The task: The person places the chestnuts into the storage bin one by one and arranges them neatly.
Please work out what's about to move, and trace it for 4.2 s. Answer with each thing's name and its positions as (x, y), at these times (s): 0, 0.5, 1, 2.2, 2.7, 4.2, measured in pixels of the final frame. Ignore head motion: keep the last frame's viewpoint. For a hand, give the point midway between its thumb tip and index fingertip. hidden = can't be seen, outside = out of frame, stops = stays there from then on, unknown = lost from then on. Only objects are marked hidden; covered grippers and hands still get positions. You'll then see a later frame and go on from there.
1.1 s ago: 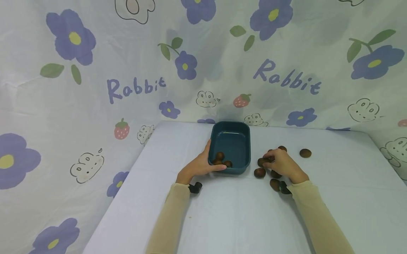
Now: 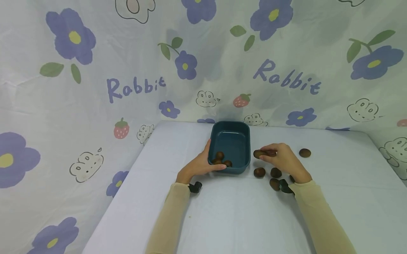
brown chestnut: (259, 154) (255, 152) (249, 151) (233, 151) (231, 155) (228, 157)
right hand: (255, 155) (250, 153) (244, 152) (228, 151) (224, 154) (222, 158)

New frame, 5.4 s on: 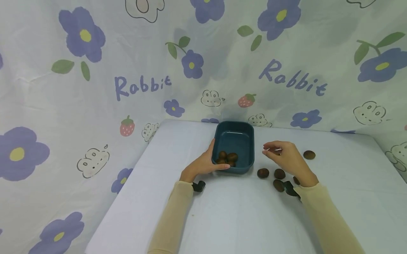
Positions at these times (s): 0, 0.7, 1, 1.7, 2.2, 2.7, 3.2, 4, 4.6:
brown chestnut: (263, 173) (263, 173) (263, 173) (262, 173) (262, 173) (262, 168) (260, 162) (260, 156) (253, 152)
right hand: (259, 151) (259, 163) (257, 167) (257, 173) (257, 174) (256, 171) (255, 164) (255, 159) (248, 155)

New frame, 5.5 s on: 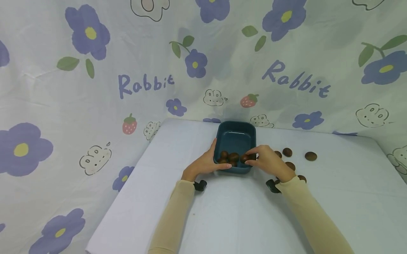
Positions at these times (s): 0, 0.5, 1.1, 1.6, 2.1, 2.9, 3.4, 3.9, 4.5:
right hand: (239, 161) (236, 165) (235, 167) (238, 156) (259, 145) (281, 151) (283, 157) (282, 164) (283, 168)

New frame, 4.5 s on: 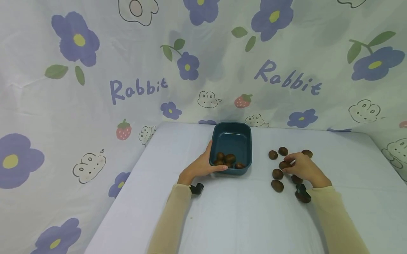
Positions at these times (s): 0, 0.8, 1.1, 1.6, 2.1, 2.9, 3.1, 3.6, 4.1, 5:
brown chestnut: (285, 166) (285, 160) (283, 157) (280, 154) (274, 154) (265, 152) (263, 152) (258, 149) (251, 149) (244, 153)
right hand: (279, 167) (278, 161) (277, 158) (273, 156) (269, 154) (260, 153) (259, 152) (253, 150) (246, 150) (238, 154)

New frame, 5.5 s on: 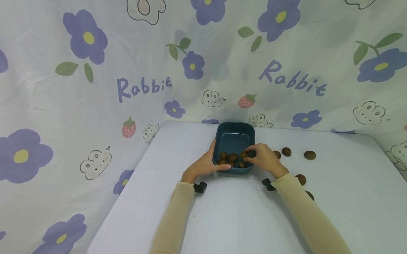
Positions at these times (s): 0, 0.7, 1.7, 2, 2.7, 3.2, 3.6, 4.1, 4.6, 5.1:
right hand: (238, 156) (237, 158) (244, 147) (257, 140) (274, 141) (278, 147) (275, 152) (273, 153) stops

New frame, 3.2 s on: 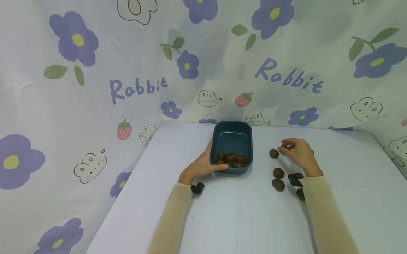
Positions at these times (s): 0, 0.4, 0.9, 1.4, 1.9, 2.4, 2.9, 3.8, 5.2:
brown chestnut: (274, 154) (274, 154) (274, 154) (274, 153) (274, 154) (271, 151) (267, 148) (256, 141) (226, 133)
right hand: (275, 146) (272, 151) (270, 152) (269, 154) (268, 154) (266, 152) (262, 149) (252, 143) (221, 134)

